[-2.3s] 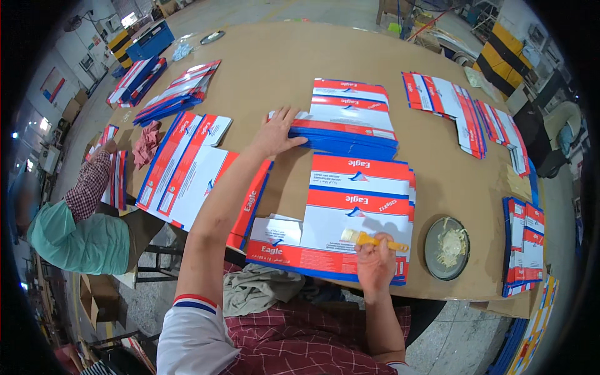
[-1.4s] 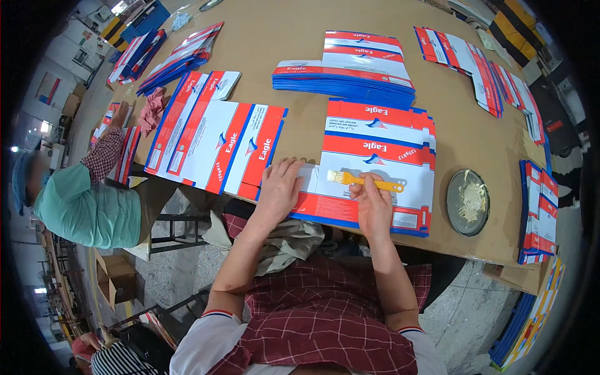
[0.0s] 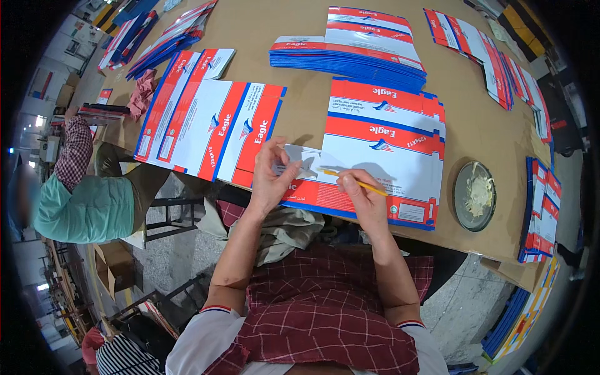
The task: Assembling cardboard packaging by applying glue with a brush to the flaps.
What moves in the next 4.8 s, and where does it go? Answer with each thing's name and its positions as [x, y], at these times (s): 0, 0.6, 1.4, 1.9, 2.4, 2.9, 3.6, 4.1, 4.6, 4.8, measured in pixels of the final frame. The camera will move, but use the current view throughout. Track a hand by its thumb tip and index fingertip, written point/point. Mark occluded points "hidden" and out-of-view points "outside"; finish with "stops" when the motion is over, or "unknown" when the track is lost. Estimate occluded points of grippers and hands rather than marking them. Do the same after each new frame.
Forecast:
yellow glue brush: [354, 181] [339, 185] [332, 190] [341, 190] [335, 189] [355, 178] [354, 172] [373, 165] stops
left hand: [296, 166]/[286, 142] [294, 168]/[289, 139] [296, 170]/[289, 138] [295, 167]/[290, 138] [295, 170]/[288, 138] [296, 170]/[288, 138] [294, 168]/[287, 136] [282, 169]/[280, 160] [303, 183]/[310, 171] [303, 181]/[310, 170]
right hand: [349, 176]/[341, 174] [337, 183]/[334, 182] [330, 190]/[330, 188] [333, 198]/[332, 190] [331, 187]/[330, 186] [345, 173]/[341, 176] [347, 161]/[340, 173] [387, 157]/[373, 160] stops

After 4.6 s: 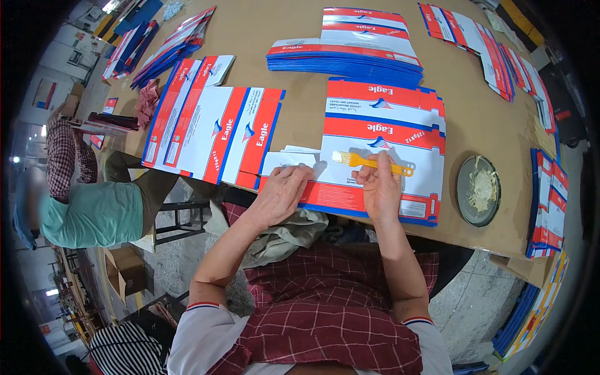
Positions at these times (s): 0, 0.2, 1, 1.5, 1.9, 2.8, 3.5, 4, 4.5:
yellow glue brush: [372, 164] [373, 164] [375, 162] [377, 164] [376, 161] [380, 153] [386, 152] [380, 151] [394, 148]
grey-green rag: [292, 234] [292, 234] [275, 221] [287, 207] [290, 200] [258, 227] [266, 198] [285, 193] [289, 175]
left hand: [304, 184]/[310, 172] [304, 182]/[310, 171] [278, 203]/[276, 188] [313, 180]/[308, 171] [317, 163]/[309, 153] [240, 223]/[236, 208] [249, 186]/[249, 171] [314, 174]/[308, 162] [300, 131]/[291, 113]
right hand: [387, 155]/[372, 157] [386, 154]/[371, 158] [390, 154]/[374, 157] [393, 159]/[378, 157] [392, 156]/[376, 155] [393, 146]/[381, 146] [399, 147]/[387, 148] [396, 149]/[383, 148] [409, 147]/[394, 143]

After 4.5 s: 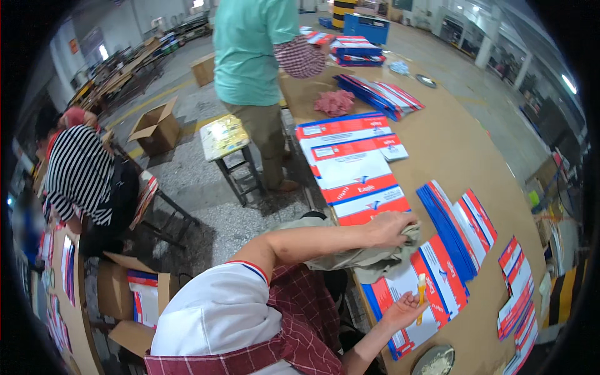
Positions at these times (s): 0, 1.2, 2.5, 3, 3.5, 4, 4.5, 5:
yellow glue brush: [422, 296] [422, 289] [422, 343] [408, 304] [413, 296] [416, 318] outside outside
grey-green rag: [370, 248] [304, 267] [309, 273] stops
flat Eagle carton blank: [461, 228] [461, 228] [446, 262] [415, 285] [418, 290] stops
left hand: [403, 237]/[409, 223] [307, 255]/[314, 244] [398, 256]/[416, 254] [378, 251]/[388, 246] [377, 254]/[390, 250] [377, 248]/[387, 244] stops
right hand: [429, 303]/[425, 294] [429, 303]/[427, 295] [429, 350]/[427, 344] [416, 309]/[413, 302] [422, 304]/[417, 297] [421, 324]/[421, 321] outside outside

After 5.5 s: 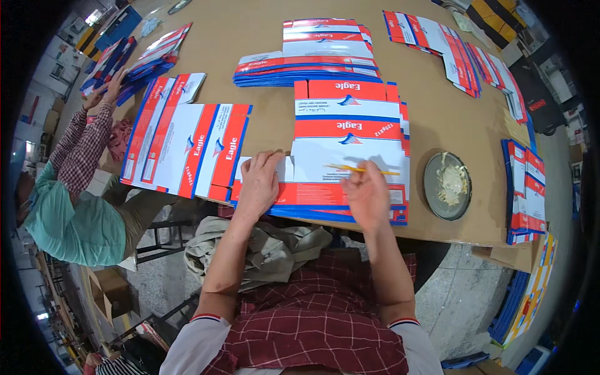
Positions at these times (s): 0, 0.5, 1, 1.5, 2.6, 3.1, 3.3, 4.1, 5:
yellow glue brush: [361, 170] [334, 173] [316, 171] [321, 174] [324, 160] [327, 160] [323, 160] [341, 154] [341, 151]
grey-green rag: [262, 249] [262, 249] [262, 249] [262, 249] [262, 249] [262, 249] [262, 249] [262, 249] [248, 232]
left hand: [273, 174]/[280, 156] [264, 179]/[267, 177] [264, 182]/[267, 183] [266, 183]/[268, 182] [263, 182]/[266, 182] [264, 182]/[266, 181] [263, 181]/[266, 181] [275, 186]/[285, 175] [234, 205]/[228, 196]
right hand: [374, 167]/[367, 168] [332, 165]/[326, 174] [312, 164]/[312, 175] [312, 168]/[314, 179] [316, 151]/[313, 166] [326, 147]/[320, 161] [315, 151]/[312, 165] [352, 143]/[342, 150] [353, 140]/[344, 149]

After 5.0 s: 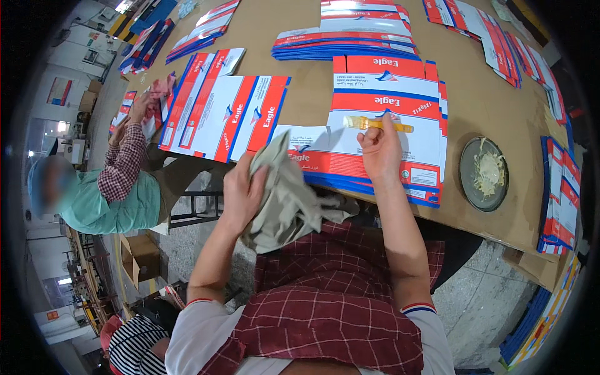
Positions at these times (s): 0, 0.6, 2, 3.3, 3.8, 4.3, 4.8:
yellow glue brush: [378, 125] [384, 127] [392, 127] [380, 133] [385, 143] [374, 138] [364, 143]
grey-green rag: [279, 199] [298, 183] [261, 207] stops
flat Eagle carton blank: [361, 27] [361, 27] [372, 24] [372, 127] stops
left hand: [267, 169]/[262, 160] [326, 150]/[324, 142] [303, 50]/[313, 31] [285, 177]/[292, 161] [307, 146]/[312, 130] [301, 145]/[312, 133] [293, 151]/[299, 149]
right hand: [390, 115]/[381, 123] [399, 122]/[388, 124] [405, 122]/[395, 129] [394, 126]/[384, 132] [397, 135]/[388, 139] [384, 131]/[376, 133] [362, 136]/[359, 144]

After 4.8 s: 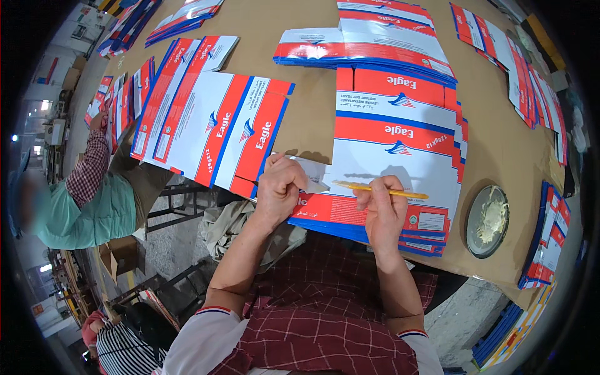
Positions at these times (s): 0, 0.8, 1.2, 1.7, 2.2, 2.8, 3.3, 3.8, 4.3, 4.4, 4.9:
yellow glue brush: [380, 189] [360, 199] [365, 200] [366, 188] [377, 179] [371, 175] [389, 172] [388, 166] [392, 164] [389, 167] [443, 253]
flat Eagle carton blank: [388, 36] [388, 36] [388, 36] [388, 36] [388, 36] [388, 36] [388, 36] [388, 36] [384, 36] [382, 36] [415, 63]
left hand: [292, 180]/[300, 181] [302, 183]/[298, 188] [301, 182]/[298, 187] [299, 181]/[298, 187] [296, 182]/[297, 186] [296, 178]/[297, 186] [294, 175]/[301, 177] [303, 194]/[319, 183] [315, 54]/[318, 25] [319, 77]/[322, 44] [288, 131]/[301, 103]
right hand: [380, 181]/[373, 188] [352, 193]/[354, 202] [355, 192]/[357, 203] [356, 178]/[356, 194] [381, 165]/[372, 182] [367, 163]/[360, 178] [404, 163]/[391, 166] [401, 158]/[389, 161] [407, 156]/[396, 156] [405, 161]/[394, 164] [470, 251]/[446, 252]

